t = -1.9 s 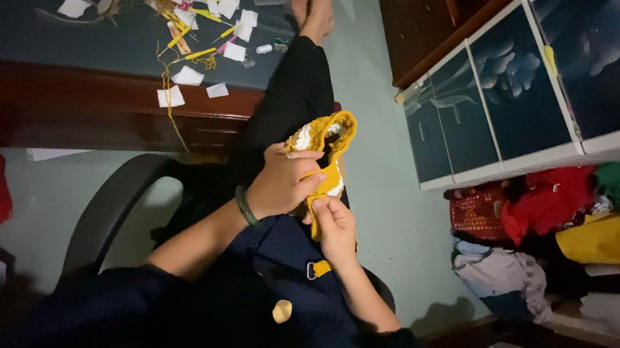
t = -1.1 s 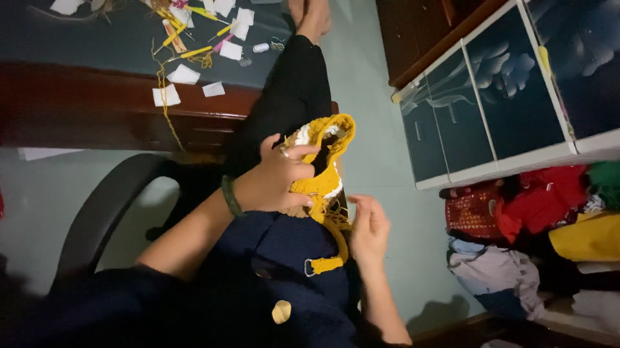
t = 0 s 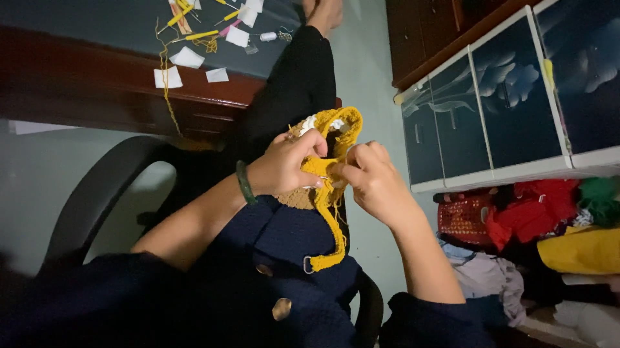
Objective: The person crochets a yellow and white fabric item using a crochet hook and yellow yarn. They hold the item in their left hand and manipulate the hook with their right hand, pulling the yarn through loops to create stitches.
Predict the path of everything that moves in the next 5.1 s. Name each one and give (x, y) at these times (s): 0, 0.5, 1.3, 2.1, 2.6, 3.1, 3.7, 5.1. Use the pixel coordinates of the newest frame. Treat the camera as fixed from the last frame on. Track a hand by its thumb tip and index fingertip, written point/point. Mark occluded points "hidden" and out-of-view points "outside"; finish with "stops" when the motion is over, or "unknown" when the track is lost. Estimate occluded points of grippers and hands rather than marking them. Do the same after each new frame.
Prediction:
yellow, white and tan crocheted bag: (322, 160) (321, 157) (316, 161) (319, 163) (318, 162) (319, 160) (318, 160) (308, 158)
left hand: (323, 186)/(323, 153) (329, 179)/(333, 145) (320, 186)/(328, 148) (320, 180)/(336, 149) (319, 177)/(335, 146) (325, 170)/(335, 144) (322, 164)/(329, 134) (320, 187)/(331, 168)
right hand: (347, 163)/(338, 176) (348, 163)/(341, 174) (325, 184)/(331, 168) (333, 163)/(332, 165) (340, 162)/(330, 164) (324, 195)/(341, 168) (324, 182)/(335, 178) unknown

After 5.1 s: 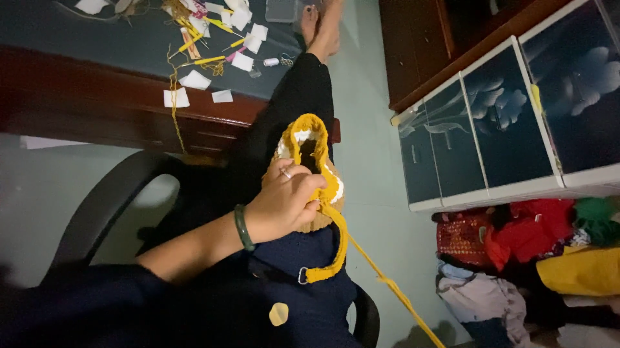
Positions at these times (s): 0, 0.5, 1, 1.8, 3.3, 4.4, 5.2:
yellow, white and tan crocheted bag: (305, 172) (307, 172) (313, 178) (316, 170) (282, 166) (288, 167) (288, 168)
yellow yarn strand: hidden hidden (394, 294) (349, 142) (324, 234) (290, 235) (293, 235)
left hand: (316, 200)/(326, 182) (319, 198)/(328, 184) (322, 193)/(326, 183) (323, 143)/(332, 118) (299, 199)/(318, 202) (310, 178)/(326, 179) (318, 178)/(312, 181)

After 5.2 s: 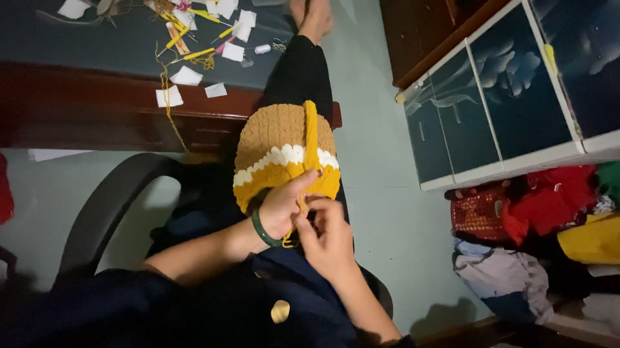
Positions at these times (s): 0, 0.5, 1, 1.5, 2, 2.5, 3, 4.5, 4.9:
small yarn needle: hidden (322, 197) (321, 189) (321, 187) (320, 187) (317, 187) (313, 189) stops
left hand: (317, 167)/(312, 171) (315, 145)/(330, 166) (319, 164)/(325, 196) (318, 153)/(323, 178) (317, 148)/(323, 174) (313, 159)/(316, 183) (324, 152)/(324, 171) (313, 149)/(315, 171) (308, 157)/(312, 181)
right hand: (301, 216)/(306, 208) (333, 199)/(323, 197) (317, 199)/(317, 187) (321, 198)/(318, 187) (322, 196)/(317, 188) (317, 196)/(315, 188) (314, 191)/(310, 190) (303, 199)/(306, 188) (303, 198)/(307, 193)

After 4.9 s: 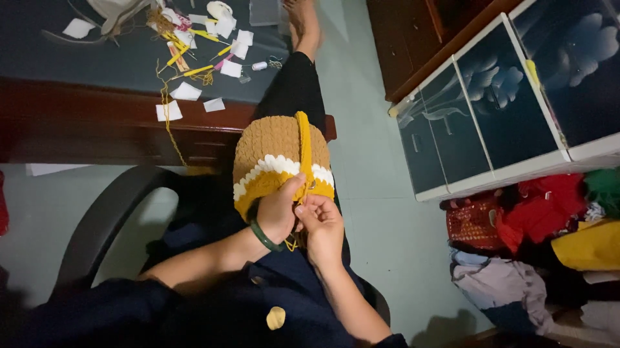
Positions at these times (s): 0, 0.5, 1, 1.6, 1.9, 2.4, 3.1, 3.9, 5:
yellow, white and tan crocheted bag: (283, 166) (283, 167) (292, 176) (292, 178) (291, 177) (294, 172) (303, 182) (309, 172) (283, 156)
small yarn needle: (304, 198) hidden hidden hidden hidden hidden hidden hidden (322, 186)
yellow yarn strand: (293, 240) (295, 232) (327, 198) (450, 214) (425, 214) (364, 215) (326, 214) (321, 222) (318, 211)
left hand: (303, 166)/(308, 190) (315, 163)/(308, 177) (321, 181)/(316, 180) (313, 194)/(312, 163) (309, 190)/(314, 161) (312, 193)/(301, 198) (321, 182)/(327, 166) (323, 177)/(351, 153) (304, 201)/(296, 185)
right hand: (298, 206)/(302, 201) (297, 200)/(318, 194) (364, 183)/(355, 187) (596, 211)/(602, 228) unknown

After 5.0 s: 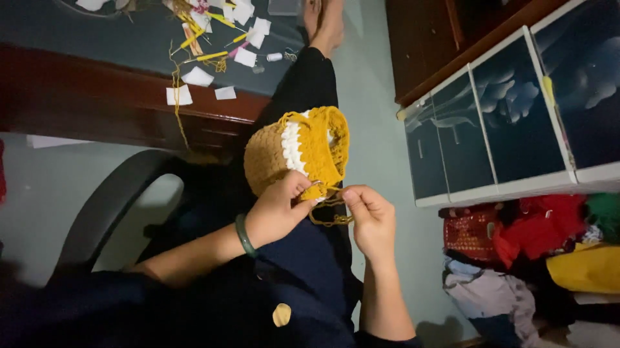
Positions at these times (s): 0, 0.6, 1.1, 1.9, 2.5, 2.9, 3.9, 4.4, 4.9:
yellow, white and tan crocheted bag: (296, 155) (301, 159) (304, 164) (307, 165) (309, 167) (311, 167) (312, 164) (314, 164) (320, 169)
small yarn needle: (336, 189) (337, 210) (337, 228) (329, 210) (333, 209) hidden hidden hidden hidden
yellow yarn strand: (329, 215) (311, 214) (308, 225) (313, 223) (324, 225) (322, 224) (335, 211) (401, 210) (466, 209)
left hand: (314, 202)/(307, 185) (306, 197)/(305, 183) (304, 204)/(301, 208) (310, 211)/(316, 213) (313, 212)/(319, 217) (312, 212)/(320, 216) (312, 207)/(322, 199) (304, 190)/(317, 189) (309, 199)/(320, 195)
right hand: (349, 189)/(339, 198) (307, 228)/(313, 235) (329, 246)/(336, 224) (336, 213)/(332, 208) (341, 203)/(336, 209) (334, 202)/(334, 203) (373, 206)/(357, 213) unknown

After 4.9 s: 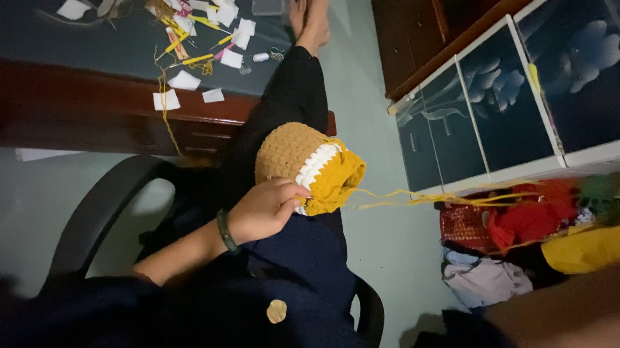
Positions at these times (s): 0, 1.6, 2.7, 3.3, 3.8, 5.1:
small yarn needle: hidden (299, 195) hidden (316, 215) (316, 216) hidden
yellow yarn strand: (450, 198) (312, 213) hidden (313, 224) stops
left hand: (299, 197)/(310, 193) (296, 193)/(305, 192) (292, 203)/(303, 199) (296, 219)/(302, 215) (304, 220)/(302, 222) (305, 219)/(318, 211)
right hand: (583, 176)/(550, 162) (304, 208)/(302, 194) unknown

